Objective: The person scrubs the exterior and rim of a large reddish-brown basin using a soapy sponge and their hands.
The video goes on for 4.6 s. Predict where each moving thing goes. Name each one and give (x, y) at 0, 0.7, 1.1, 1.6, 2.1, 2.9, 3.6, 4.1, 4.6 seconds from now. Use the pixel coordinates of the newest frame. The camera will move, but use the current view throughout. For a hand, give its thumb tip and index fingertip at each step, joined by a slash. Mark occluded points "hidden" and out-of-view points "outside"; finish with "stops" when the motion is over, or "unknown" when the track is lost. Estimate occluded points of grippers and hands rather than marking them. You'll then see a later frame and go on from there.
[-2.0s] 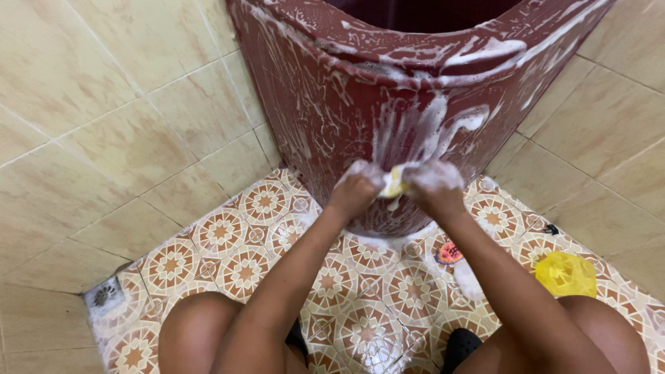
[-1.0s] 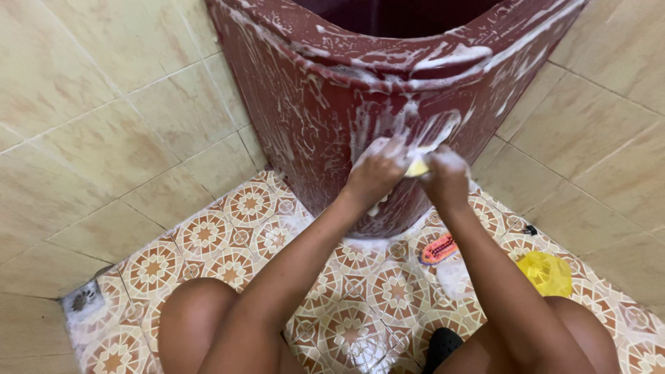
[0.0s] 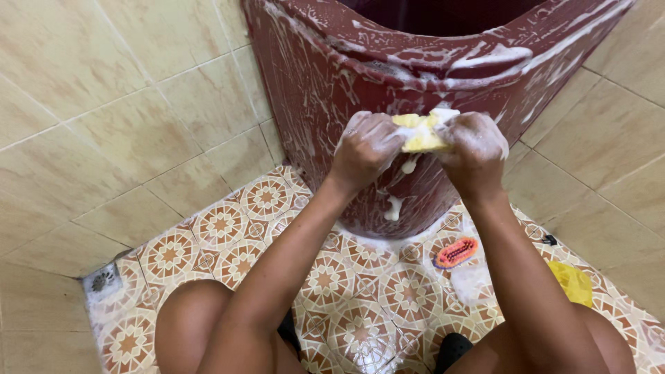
yellow soapy sponge: (422, 132) (385, 191) (404, 145) (403, 169) (406, 198) (438, 160) (462, 125) (451, 190) (419, 202)
left hand: (402, 139)/(404, 135) (364, 190)/(371, 194) (377, 145)/(388, 136) (383, 171)/(389, 168) (388, 192)/(396, 189) (397, 159)/(428, 133) (371, 173)/(402, 151) (376, 168)/(411, 136) (375, 171)/(410, 140)
right hand: (437, 133)/(445, 134) (403, 196)/(398, 192) (418, 155)/(419, 142) (418, 167)/(421, 172) (410, 209)/(411, 192) (444, 165)/(447, 164) (459, 122)/(470, 125) (457, 194)/(454, 185) (424, 211)/(422, 202)

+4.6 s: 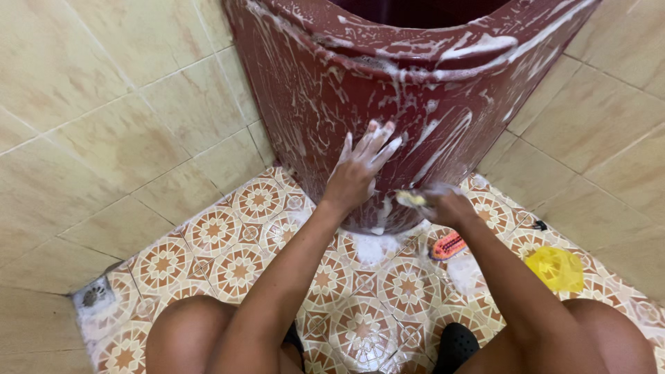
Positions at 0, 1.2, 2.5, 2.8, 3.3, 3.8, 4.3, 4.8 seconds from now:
yellow soapy sponge: (412, 199) (383, 221) (380, 201) (378, 188) (364, 155) (364, 163) (377, 89) (347, 128)
left hand: (365, 172)/(400, 139) (360, 238)/(364, 232) (364, 204)/(370, 202) (366, 194)/(368, 187) (353, 161)/(361, 154) (359, 190)/(362, 180) (370, 137)/(372, 109) (355, 163)/(352, 142)
right hand: (417, 209)/(414, 199) (401, 226)/(391, 224) (394, 202)/(393, 203) (388, 199)/(388, 194) (381, 159)/(379, 159) (369, 188)/(364, 172) (384, 155)/(375, 113) (361, 177)/(348, 151)

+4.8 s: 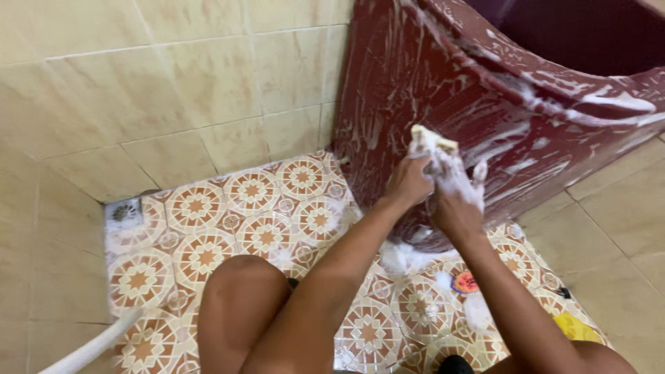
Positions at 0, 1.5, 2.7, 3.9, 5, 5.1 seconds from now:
yellow soapy sponge: (433, 142) (466, 173) (463, 185) (498, 208) (417, 247) (416, 249)
left hand: (424, 177)/(426, 157) (439, 192)/(453, 178) (439, 194)/(463, 179) (475, 205)/(488, 192) (393, 239)/(393, 240) (396, 234)/(393, 236)
right hand: (435, 193)/(432, 164) (461, 218)/(467, 185) (458, 207)/(472, 188) (495, 216)/(511, 209) (432, 253)/(435, 251) (428, 254)/(433, 252)

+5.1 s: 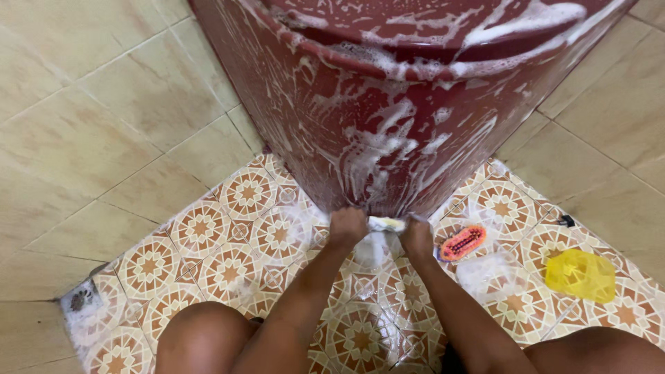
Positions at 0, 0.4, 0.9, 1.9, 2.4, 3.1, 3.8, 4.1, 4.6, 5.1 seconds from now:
yellow soapy sponge: (386, 224) (384, 236) (375, 253) (373, 210) (488, 108) (523, 78) (539, 81) (588, 19) (463, 129) (459, 111)
left hand: (360, 216)/(358, 219) (358, 223)/(354, 224) (333, 232)/(330, 229) (372, 217)/(370, 197) (432, 190)/(465, 133) (565, 32)/outside outside outside (481, 103)/(471, 95) (519, 91)/(532, 65)
right hand: (399, 225)/(405, 221) (397, 243)/(401, 235) (390, 241)/(388, 231) (396, 212)/(405, 197) (449, 141)/(475, 122) (502, 91)/(526, 75) (538, 66)/(548, 71) (579, 26)/(589, 13) (454, 131)/(454, 132) (449, 118)/(450, 116)

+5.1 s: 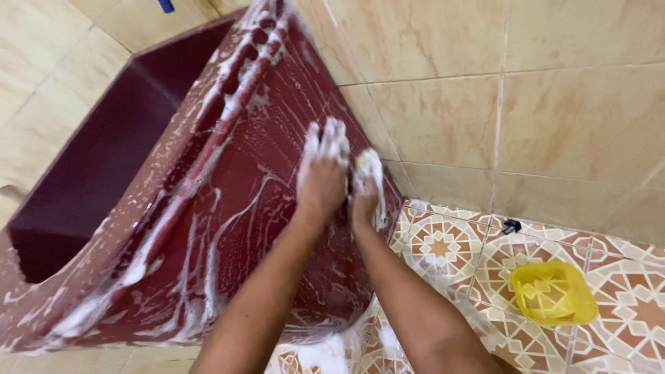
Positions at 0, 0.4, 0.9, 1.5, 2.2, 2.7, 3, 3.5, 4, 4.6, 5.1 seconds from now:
yellow soapy sponge: (366, 166) (391, 194) (389, 153) (330, 170) (412, 231) (402, 261) (351, 205) (91, 346) (37, 342) outside (36, 263)
left hand: (347, 170)/(345, 140) (376, 243)/(377, 218) (334, 183)/(338, 149) (316, 240)/(315, 220) (386, 291)/(387, 271) (388, 307)/(392, 287) (308, 300)/(308, 275) (116, 350)/(87, 335) (80, 323)/(45, 310) (108, 268)/(81, 262) (118, 259)/(110, 254)
right hand: (360, 180)/(364, 174) (385, 200)/(386, 194) (383, 152)/(389, 150) (325, 198)/(338, 170) (405, 234)/(409, 228) (397, 248)/(397, 247) (348, 237)/(355, 218) (116, 361)/(80, 341) (66, 354)/(45, 343) (19, 334)/outside (62, 265)/(51, 258)

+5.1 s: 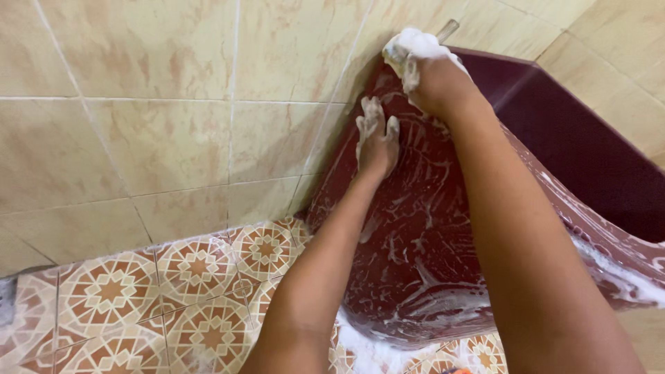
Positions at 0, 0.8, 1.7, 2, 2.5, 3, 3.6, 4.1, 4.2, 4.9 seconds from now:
yellow soapy sponge: (403, 50) (519, 181) (502, 284) (591, 317) (561, 310) (564, 311) (554, 317) (497, 341) (505, 335) (415, 340)
left hand: (395, 119)/(373, 98) (481, 166)/(471, 119) (481, 289)/(515, 257) (463, 283)/(455, 262) (458, 288)/(448, 263) (486, 305)/(535, 274) (478, 308)/(516, 277) (444, 290)/(440, 276) (442, 295)/(435, 279) (408, 345)/(399, 321)
right hand: (419, 83)/(410, 63) (524, 224)/(517, 184) (502, 318)/(510, 296) (542, 328)/(561, 312) (505, 324)/(512, 315) (502, 326)/(512, 314) (504, 325)/(508, 319) (479, 351)/(493, 337) (482, 345)/(504, 333) (419, 358)/(425, 340)

